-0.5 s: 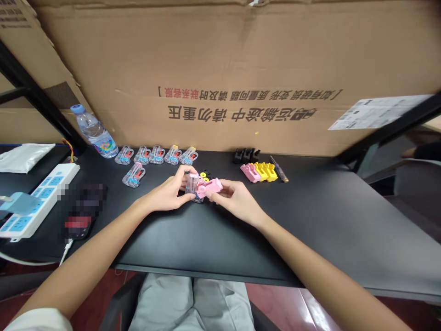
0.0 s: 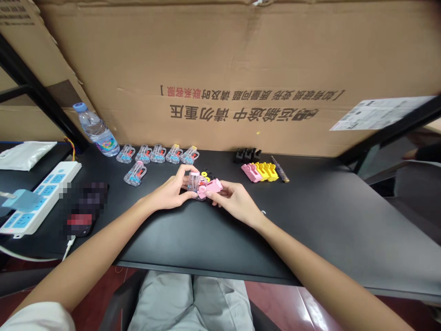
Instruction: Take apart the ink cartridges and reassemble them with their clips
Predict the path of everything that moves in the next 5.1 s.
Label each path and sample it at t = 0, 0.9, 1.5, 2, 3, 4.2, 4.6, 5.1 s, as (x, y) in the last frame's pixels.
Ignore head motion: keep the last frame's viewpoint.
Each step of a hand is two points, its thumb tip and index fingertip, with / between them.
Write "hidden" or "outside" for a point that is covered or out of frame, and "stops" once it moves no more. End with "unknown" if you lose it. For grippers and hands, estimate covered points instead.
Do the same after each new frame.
clear ink cartridge: (195, 185) (210, 199) (207, 170) (204, 163) (220, 163) (221, 157) stops
pink cartridge clip: (210, 188) (213, 188) (210, 180) (213, 171) (226, 165) (228, 160) stops
clear ink cartridge with pink tip: (135, 174) (135, 174) (135, 174) (135, 174) (135, 174) (168, 188) (168, 175) (168, 175)
pink cartridge clip: (252, 173) (252, 173) (252, 173) (252, 173) (252, 173) hidden (250, 173) (225, 175)
left hand: (198, 196)/(197, 175) (196, 187)/(205, 177) (205, 181)/(193, 189) (200, 174)/(193, 185) (187, 172)/(173, 186) (179, 168)/(174, 174) (176, 165)/(173, 171) (201, 195)/(200, 172)
right hand: (204, 192)/(205, 193) (215, 178)/(210, 174) (209, 185)/(207, 189) (215, 177)/(215, 185) (228, 164)/(236, 181) (230, 168)/(229, 153) (250, 165)/(250, 167) (228, 169)/(228, 172)

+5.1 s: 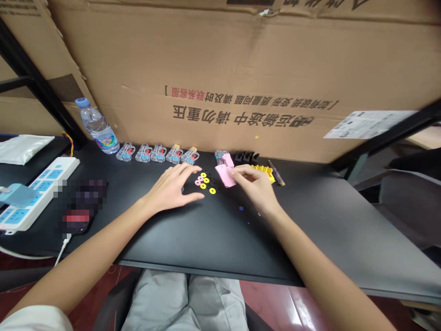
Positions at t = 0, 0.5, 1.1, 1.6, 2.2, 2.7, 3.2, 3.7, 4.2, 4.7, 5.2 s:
pink cartridge clip: (225, 176) (199, 184) (192, 184) (197, 191) (200, 195) (201, 196) (200, 196) (202, 197) (193, 179) (187, 177) (197, 183)
small pink ring: (198, 182) hidden hidden (203, 187) (204, 190) (205, 190) (204, 191) (206, 191) (196, 173) hidden hidden
left hand: (201, 195)/(201, 172) (200, 195)/(204, 173) (193, 192)/(196, 174) (198, 200)/(204, 182) (200, 202)/(211, 184) (201, 203)/(218, 181) (199, 204)/(212, 181) (201, 204)/(216, 181) (192, 188)/(198, 167) (186, 186)/(190, 170) (192, 190)/(201, 174)
right hand: (229, 170)/(228, 173) (209, 181)/(204, 181) (202, 200)/(197, 200) (205, 191)/(201, 188) (204, 191)/(209, 185) (205, 190)/(209, 184) (203, 190)/(206, 187) (204, 190)/(209, 183) (203, 187)/(199, 179) (198, 195)/(194, 197) (206, 183)/(206, 180)

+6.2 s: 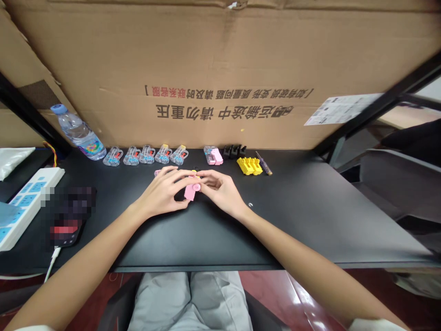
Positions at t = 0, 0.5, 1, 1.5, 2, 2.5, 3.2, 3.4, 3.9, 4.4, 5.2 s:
clear ink cartridge: (210, 154) (210, 154) (210, 154) (210, 154) (210, 154) (210, 154) (210, 154) (210, 154) (210, 154) (210, 154) (195, 175)
clear ink cartridge with pink tip: (158, 173) (158, 173) (158, 173) (158, 173) (158, 173) (165, 185) (181, 183) (183, 184) (182, 184) (183, 183) hidden
pink cartridge clip: (191, 190) (192, 192) (190, 183) (188, 179) (190, 180) (204, 175) (199, 185) (199, 187) (199, 187) (198, 187) (207, 175)
left hand: (186, 194)/(200, 183) (189, 196)/(200, 181) (192, 190)/(193, 174) (187, 191)/(183, 180) (190, 192)/(186, 179) (172, 182)/(168, 155) (186, 194)/(186, 172) (186, 194)/(190, 172) (186, 193)/(192, 169) (187, 194)/(193, 168) (186, 177)/(186, 168)
right hand: (193, 187)/(194, 176) (195, 186)/(196, 176) (194, 181)/(191, 180) (196, 185)/(191, 182) (189, 194)/(190, 174) (200, 179)/(199, 171) (194, 187)/(193, 185) (193, 189)/(194, 189) (193, 189)/(194, 189) (191, 189)/(193, 188) (205, 176)/(204, 166)

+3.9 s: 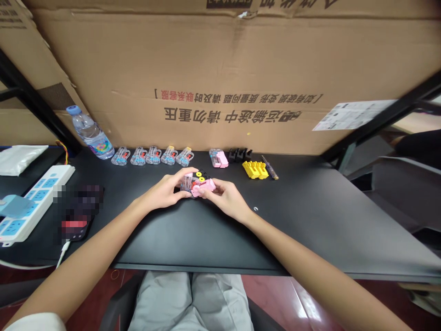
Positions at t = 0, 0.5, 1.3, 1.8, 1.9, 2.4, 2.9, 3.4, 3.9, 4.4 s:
clear ink cartridge: (215, 157) (215, 157) (201, 176) (196, 166) (197, 165) (200, 161) (198, 164) (207, 162) (200, 158) (200, 158)
pink cartridge clip: (204, 188) (203, 188) (213, 177) (203, 171) (203, 172) (209, 168) (204, 172) (214, 167) (209, 160) (207, 160)
clear ink cartridge with yellow tip: (185, 157) (185, 157) (185, 157) (185, 157) (185, 157) (185, 157) (185, 157) (185, 157) (185, 157) (185, 173)
left hand: (191, 194)/(198, 170) (192, 195)/(199, 170) (192, 178)/(192, 169) (197, 185)/(191, 167) (196, 183)/(190, 165) (194, 177)/(187, 160) (197, 181)/(187, 173) (213, 195)/(211, 175) (201, 183)/(201, 172) (189, 182)/(193, 175)
right hand: (198, 190)/(199, 191) (197, 190)/(198, 190) (210, 178)/(210, 168) (205, 188)/(198, 175) (206, 183)/(201, 175) (210, 175)/(214, 162) (204, 179)/(211, 172) (217, 165)/(221, 167) (216, 166)/(218, 171) (249, 160)/(250, 160)

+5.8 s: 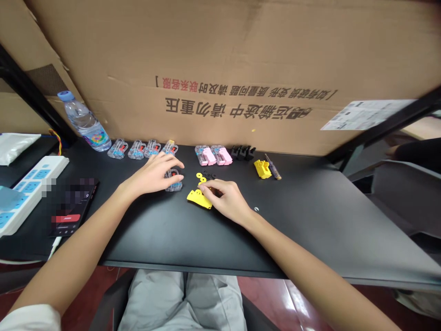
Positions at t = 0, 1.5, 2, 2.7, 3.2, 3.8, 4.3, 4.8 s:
clear ink cartridge with yellow tip: (174, 181) (166, 171) stops
yellow cartridge clip: (199, 200) (202, 201) (201, 199) (202, 199) (201, 183) (201, 180) (188, 178) (191, 180)
left hand: (183, 177)/(184, 171) (205, 213)/(202, 193) (203, 210)/(204, 188) (203, 208)/(204, 189) (200, 183)/(201, 184) (203, 194)/(206, 167) (190, 188)/(192, 169) (193, 190)/(195, 169)
right hand: (201, 187)/(197, 192) (202, 193)/(206, 195) (202, 196)/(210, 197) (204, 196)/(206, 185) (204, 191)/(199, 173) (201, 183)/(201, 180) (202, 187)/(197, 184) (204, 181)/(202, 181)

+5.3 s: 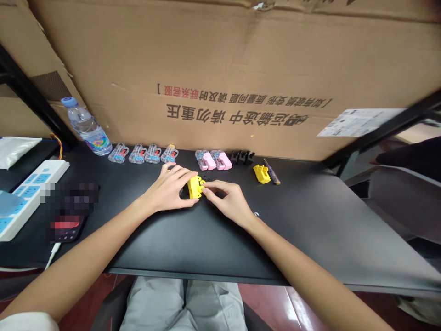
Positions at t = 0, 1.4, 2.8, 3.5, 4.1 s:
yellow cartridge clip: (194, 188) (198, 191) (198, 190) (199, 191) (209, 196)
left hand: (197, 198)/(199, 176) (200, 201)/(204, 180) (200, 201)/(203, 177) (201, 201)/(204, 178) (206, 218)/(212, 182)
right hand: (203, 189)/(200, 188) (201, 192)/(204, 184) (204, 193)/(204, 187) (204, 190)/(208, 187) (217, 193)/(200, 194)

